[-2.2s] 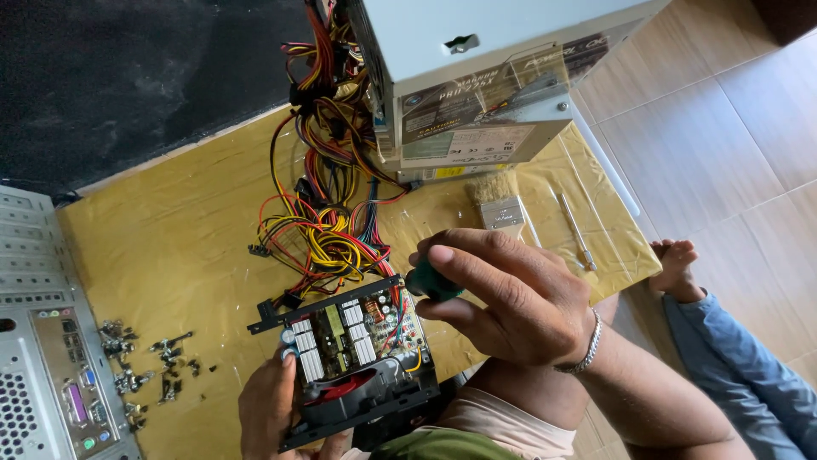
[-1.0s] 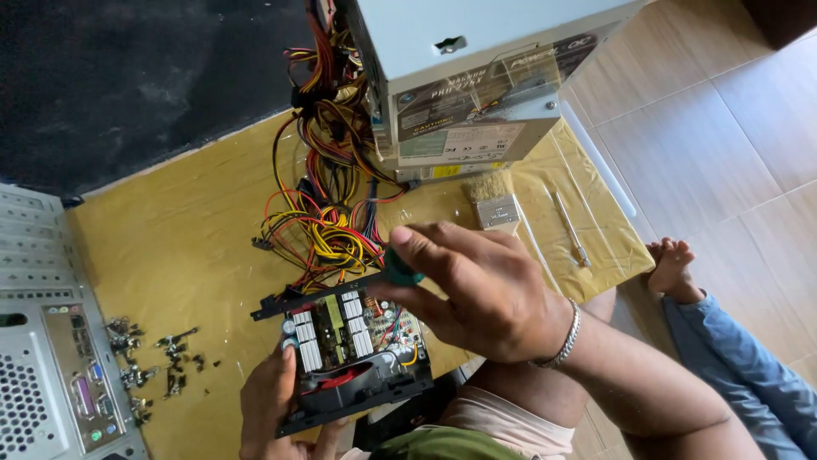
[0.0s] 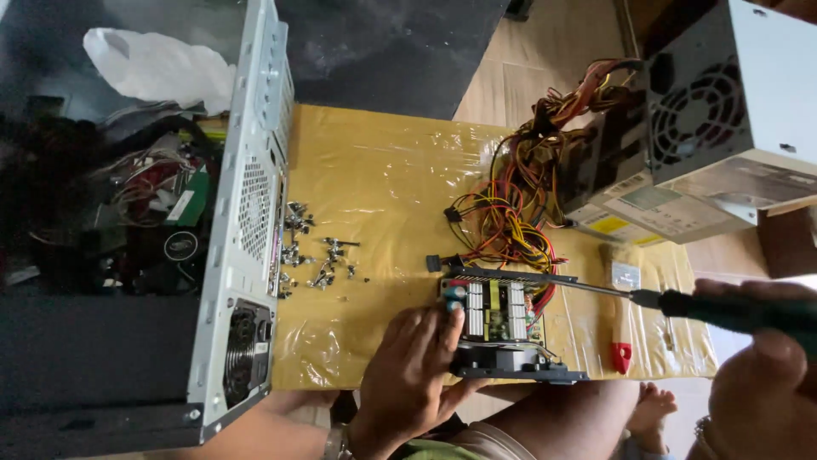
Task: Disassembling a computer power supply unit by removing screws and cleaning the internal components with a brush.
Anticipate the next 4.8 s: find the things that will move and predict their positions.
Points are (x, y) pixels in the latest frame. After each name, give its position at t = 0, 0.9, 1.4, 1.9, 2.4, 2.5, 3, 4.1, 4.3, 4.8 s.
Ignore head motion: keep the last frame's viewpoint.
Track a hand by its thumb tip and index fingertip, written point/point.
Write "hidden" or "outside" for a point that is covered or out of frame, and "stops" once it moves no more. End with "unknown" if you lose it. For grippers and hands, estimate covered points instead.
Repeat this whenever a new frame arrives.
black power supply unit with circuit board and cables: (500, 323) (219, 306) (214, 312) (221, 325) (215, 343) (214, 346) (198, 345) (478, 378) (564, 335) (585, 307)
green-handled screwdriver: (677, 303) (477, 291) (476, 292) (469, 305) (467, 296) (467, 295) (451, 291) (634, 338) (612, 367) (590, 353)
left hand: (489, 381)/(458, 310) (461, 388)/(445, 325) (459, 386)/(443, 326) (461, 389)/(446, 326) (461, 388)/(442, 327) (461, 388)/(442, 328) (462, 384)/(443, 326) (482, 397)/(454, 332) (492, 391)/(468, 322) (495, 375)/(488, 335)
right hand: (763, 317)/(756, 291) (499, 305)/(524, 273) (488, 307)/(522, 272) (456, 307)/(493, 293) (473, 325)/(492, 300) (507, 296)/(483, 287) (470, 290)/(492, 303) (624, 355)/(649, 350) (599, 382)/(615, 358) (573, 377)/(579, 358)

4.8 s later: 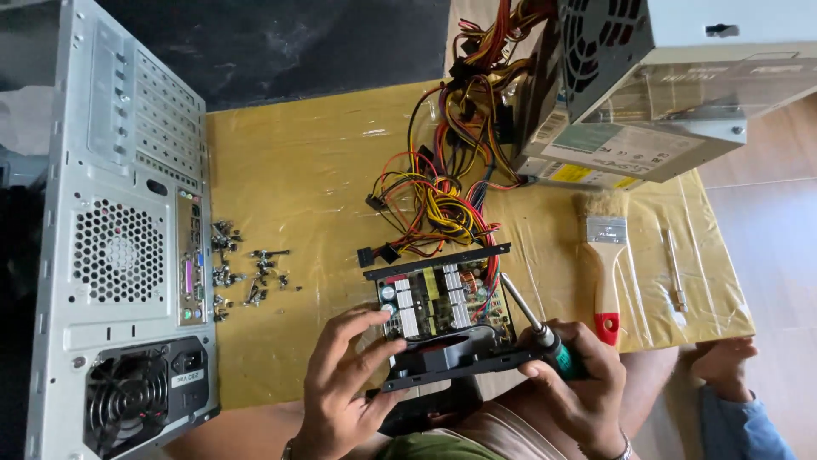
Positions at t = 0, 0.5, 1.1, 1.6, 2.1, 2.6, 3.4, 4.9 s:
black power supply unit with circuit board and cables: (442, 316) (428, 347) outside outside outside (378, 446) (381, 446) (399, 358)
green-handled screwdriver: (545, 336) (527, 334) (553, 345) (547, 335) (541, 328) (544, 310) (539, 269) (539, 269)
paintbrush with red-tipped wooden handle: (605, 262) (605, 262) (605, 262) (605, 262) (605, 262) (605, 262) (605, 262) (662, 298)
left hand: (410, 383)/(401, 338) (410, 382)/(392, 345) (339, 407)/(351, 368) (394, 420)/(380, 409) (435, 400)/(434, 311) (425, 360)/(433, 314) outside (403, 427)/(373, 352)
right hand: (525, 367)/(539, 341) (520, 373)/(537, 348) (552, 375)/(536, 355) (549, 363)/(548, 367) (554, 359)/(546, 360) (548, 349)/(554, 338) (553, 289)/(564, 254) (627, 299)/(656, 290)

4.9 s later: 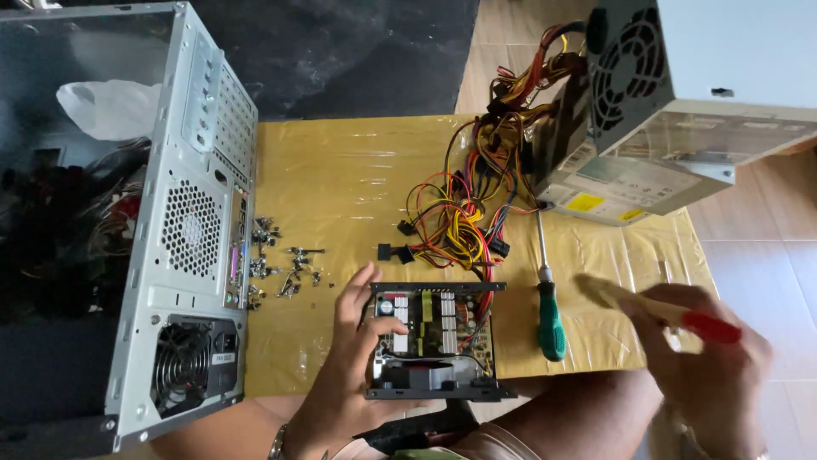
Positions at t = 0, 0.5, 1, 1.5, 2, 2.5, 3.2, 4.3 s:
black power supply unit with circuit board and cables: (431, 340) (424, 331) (422, 334) (420, 337) (396, 342) (397, 338) (434, 310) (462, 335)
paintbrush with red-tipped wooden handle: (657, 310) (549, 343) (527, 354) (528, 339) (447, 334) (435, 350) (505, 363) (572, 391)
left hand: (432, 403)/(407, 334) (422, 387)/(407, 324) (418, 388)/(405, 323) (423, 393)/(395, 329) (423, 397)/(343, 295) (423, 394)/(368, 320) (424, 374)/(410, 281) (442, 410)/(484, 393)
right hand: (629, 306)/(653, 301) (495, 331)/(506, 337) (504, 335)/(509, 339) (495, 338)/(513, 349) (410, 323)/(426, 327) (397, 331)/(419, 348) (491, 358)/(500, 346) (525, 404)/(534, 390)

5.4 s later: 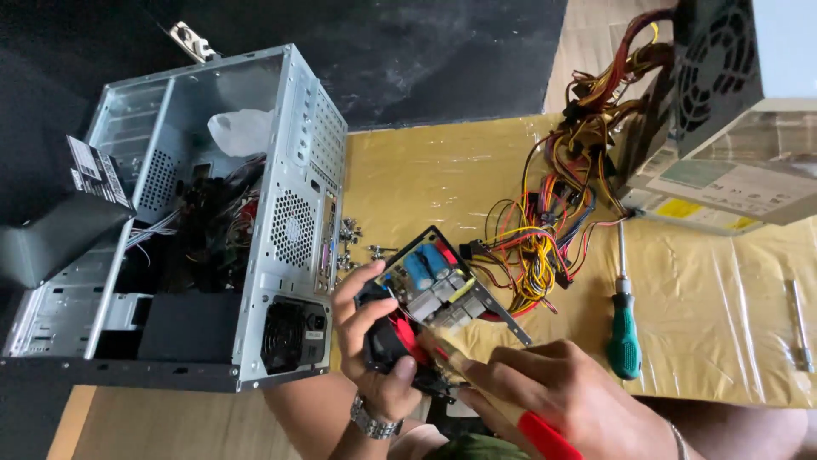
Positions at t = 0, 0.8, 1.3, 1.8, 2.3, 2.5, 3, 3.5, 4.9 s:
black power supply unit with circuit board and cables: (424, 309) (421, 307) (433, 304) (427, 299) (488, 331) (487, 335) (507, 325) (509, 321) (504, 317)
paintbrush with red-tipped wooden handle: (492, 394) (490, 366) (493, 378) (541, 427) (571, 386) (606, 384) (629, 407) (597, 403) (702, 293)
black metal power supply cover: (66, 227) (66, 227) (66, 227) (66, 227) (66, 227) (66, 227) (66, 227) (66, 227) outside
left hand: (404, 356)/(395, 305) (397, 358)/(386, 306) (415, 365)/(404, 310) (374, 305)/(373, 298) (423, 359)/(430, 310) (432, 372)/(429, 341) (473, 359)/(473, 328) (447, 354)/(464, 329) (92, 166)/(59, 213)
right hand: (468, 402)/(466, 374) (472, 369)/(479, 353) (476, 373)/(486, 371) (509, 392)/(518, 408) (555, 390)/(566, 357) (588, 386)/(594, 350) (633, 448)/(621, 412) (581, 412)/(583, 397) unknown

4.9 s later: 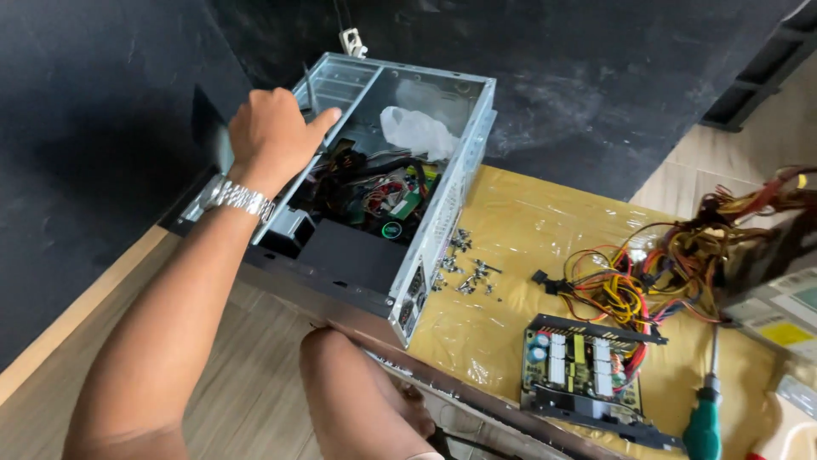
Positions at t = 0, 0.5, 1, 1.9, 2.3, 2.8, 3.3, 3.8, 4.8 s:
black power supply unit with circuit board and cables: (585, 373) (585, 373) (585, 373) (587, 381) (565, 386) (563, 381) (569, 379) (569, 379) (564, 406)
black metal power supply cover: (249, 125) (402, 238) (702, 458) (650, 386) (621, 386) (626, 384) (628, 383) (627, 376) (621, 441)

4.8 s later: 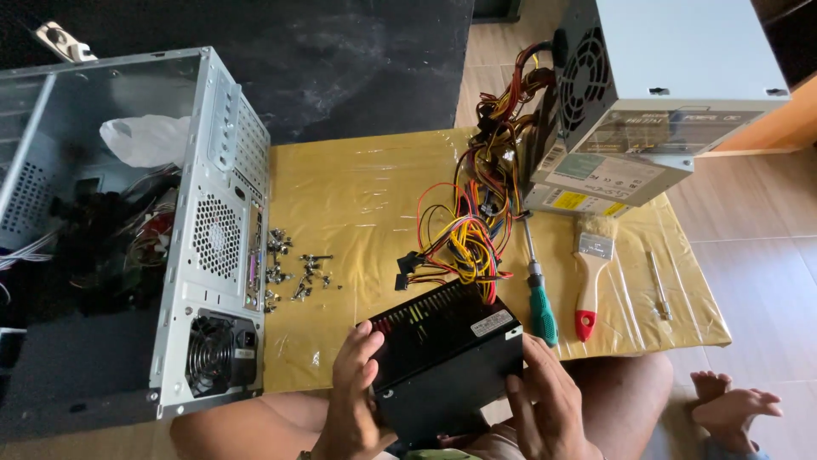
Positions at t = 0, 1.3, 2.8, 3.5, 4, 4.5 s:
black power supply unit with circuit board and cables: (440, 345) (426, 363) (420, 333) (408, 336) (404, 339) (415, 334)
black metal power supply cover: (453, 390) (440, 408) (409, 316) (398, 292) (410, 304) (411, 332)
left hand: (379, 407)/(372, 361) (355, 443)/(335, 373) (340, 338)/(359, 309) (333, 307)/(369, 300) (338, 312)/(367, 305) (351, 337)/(369, 294)
right hand: (513, 378)/(519, 336) (492, 416)/(522, 355) (501, 364)/(513, 309) (535, 405)/(511, 347) (498, 409)/(510, 367) (532, 408)/(502, 317)

